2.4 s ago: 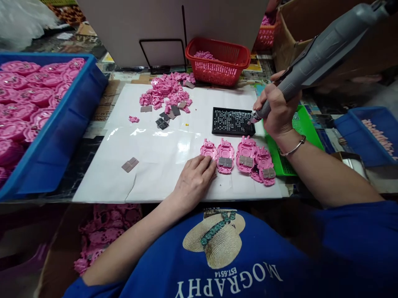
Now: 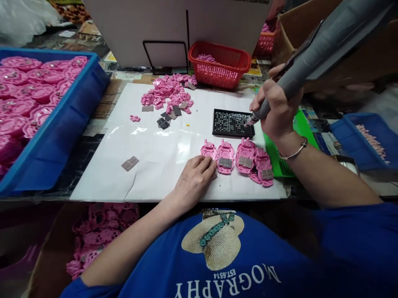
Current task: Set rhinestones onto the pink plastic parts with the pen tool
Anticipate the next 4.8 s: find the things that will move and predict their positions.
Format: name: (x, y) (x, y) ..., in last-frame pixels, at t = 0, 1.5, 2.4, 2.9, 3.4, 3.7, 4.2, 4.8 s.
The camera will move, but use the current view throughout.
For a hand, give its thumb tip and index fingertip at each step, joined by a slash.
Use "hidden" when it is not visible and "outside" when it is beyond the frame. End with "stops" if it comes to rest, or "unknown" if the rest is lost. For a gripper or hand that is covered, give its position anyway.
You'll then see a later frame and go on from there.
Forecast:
gray pen-shaped electric tool: (314, 58) (273, 77) (262, 81) (261, 82) (260, 82) (257, 77) (333, 58) outside
left hand: (215, 173)/(218, 164) (216, 172)/(217, 163) (216, 172)/(218, 163) (215, 173)/(217, 163) (216, 172)/(218, 163) (216, 172)/(218, 162) (218, 171)/(222, 161) (227, 171)/(223, 141)
right hand: (264, 81)/(273, 75) (221, 104)/(228, 90) (213, 109)/(220, 99) (212, 108)/(219, 97) (209, 112)/(217, 103) (205, 117)/(217, 118) (319, 80)/(328, 53) (222, 178)/(230, 154)

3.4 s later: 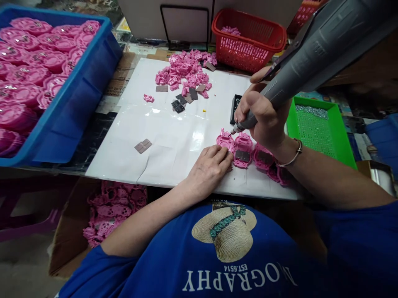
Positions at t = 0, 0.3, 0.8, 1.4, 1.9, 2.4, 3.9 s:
gray pen-shaped electric tool: (308, 60) (306, 53) outside outside stops
pink plastic shell with gray insert: (242, 151) (242, 151) (242, 151) (242, 150) (227, 151) (219, 139) (201, 138)
pink plastic shell with gray insert: (263, 158) (263, 158) (263, 158) (271, 148) (251, 152) (240, 146) (227, 140)
pink plastic shell with gray insert: (281, 175) (281, 175) (281, 175) (281, 175) (259, 167) hidden hidden
left hand: (231, 164)/(234, 154) (231, 164)/(234, 154) (234, 163)/(239, 153) (243, 164)/(243, 131) (222, 163)/(220, 127) (220, 155)/(219, 117) (214, 148)/(192, 120)
right hand: (245, 93)/(252, 83) (236, 99)/(247, 102) outside (237, 171)/(248, 147) (237, 170)/(255, 144) (229, 162)/(246, 134) (215, 143)/(233, 121)

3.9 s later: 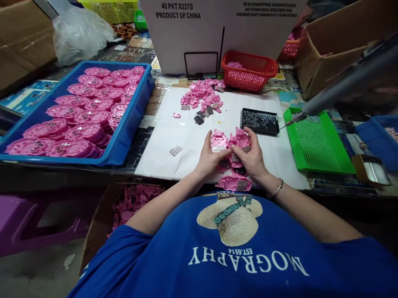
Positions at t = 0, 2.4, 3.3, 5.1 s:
blue tray of pink parts: (84, 112) (84, 112) (84, 112) (94, 114)
right hand: (232, 145)/(243, 128) (106, 241)/(111, 234) (118, 141)/(134, 142) (116, 165)/(106, 164)

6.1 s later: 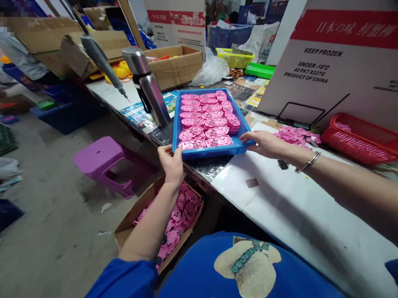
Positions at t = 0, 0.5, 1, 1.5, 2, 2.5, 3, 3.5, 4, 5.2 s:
stack of pink oval plates: (219, 142) (220, 137) (218, 137) (219, 137) (221, 136) (228, 130) (282, 178) (317, 215) (319, 216) (314, 223)
left hand: (179, 147)/(171, 146) (181, 148)/(173, 148) (181, 148)/(173, 148) (181, 148)/(174, 148) (181, 147)/(173, 148) (181, 148)/(173, 148) (224, 171)/(216, 156) (311, 226)/(314, 197) (313, 226)/(312, 199) (281, 201)/(270, 179)
right hand: (246, 146)/(238, 141) (220, 134)/(226, 140) (217, 139)/(225, 141) (218, 140)/(227, 139) (225, 136)/(229, 138) (235, 123)/(236, 129) (288, 172)/(285, 177) (318, 209)/(309, 207) (324, 230)/(315, 204) (328, 238)/(318, 213)

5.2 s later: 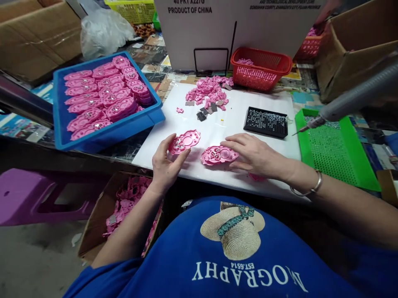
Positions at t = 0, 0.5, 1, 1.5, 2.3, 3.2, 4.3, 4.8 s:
pink oval plate: hidden hidden hidden hidden (171, 138) (174, 138) (171, 137) (180, 152)
pink oval plate: (185, 142) (189, 148) (188, 148) (188, 148) (188, 148) (188, 148) (188, 148) (193, 154)
pink oval plate: hidden (217, 155) (223, 154) (218, 155) (219, 155) (222, 153) (220, 156) (240, 155)
pink oval plate: hidden (247, 172) (243, 169) (243, 160) (243, 162) (243, 162) (243, 151) hidden
pink oval plate: (257, 175) (266, 166) (260, 172) (260, 162) (260, 163) (264, 158) stops
pink oval plate: hidden hidden hidden hidden hidden (283, 174) (283, 160) hidden
left hand: (190, 150)/(177, 135) (193, 155)/(185, 142) (218, 160)/(230, 149) (209, 149)/(227, 154) (172, 137)/(181, 142) (214, 163)/(222, 153) (178, 139)/(180, 128) (192, 171)/(197, 142)
right hand: (229, 162)/(221, 146) (254, 171)/(241, 165) (250, 164)/(238, 166) (250, 157)/(239, 153) (226, 147)/(209, 155) (293, 171)/(270, 167) (218, 175)/(208, 158) (239, 168)/(229, 156)

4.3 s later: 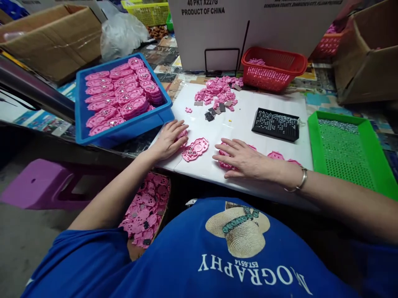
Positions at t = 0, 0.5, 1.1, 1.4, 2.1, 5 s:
pink oval plate: (179, 136) (188, 152) (217, 152) stops
pink oval plate: (195, 149) (200, 154) (230, 152) stops
pink oval plate: (226, 157) (248, 157) (251, 158) (252, 156) (255, 159) (255, 159)
pink oval plate: (250, 153) hidden hidden hidden (267, 168) (267, 168)
left hand: (186, 139)/(188, 127) (198, 170)/(204, 142) (237, 170)/(230, 141) (223, 153)/(219, 134) (88, 110)/(90, 103) (183, 149)/(177, 134)
right hand: (224, 175)/(215, 158) (245, 170)/(236, 158) (247, 171)/(238, 155) (247, 170)/(241, 149) (148, 102)/(148, 103) (106, 131)/(115, 130)

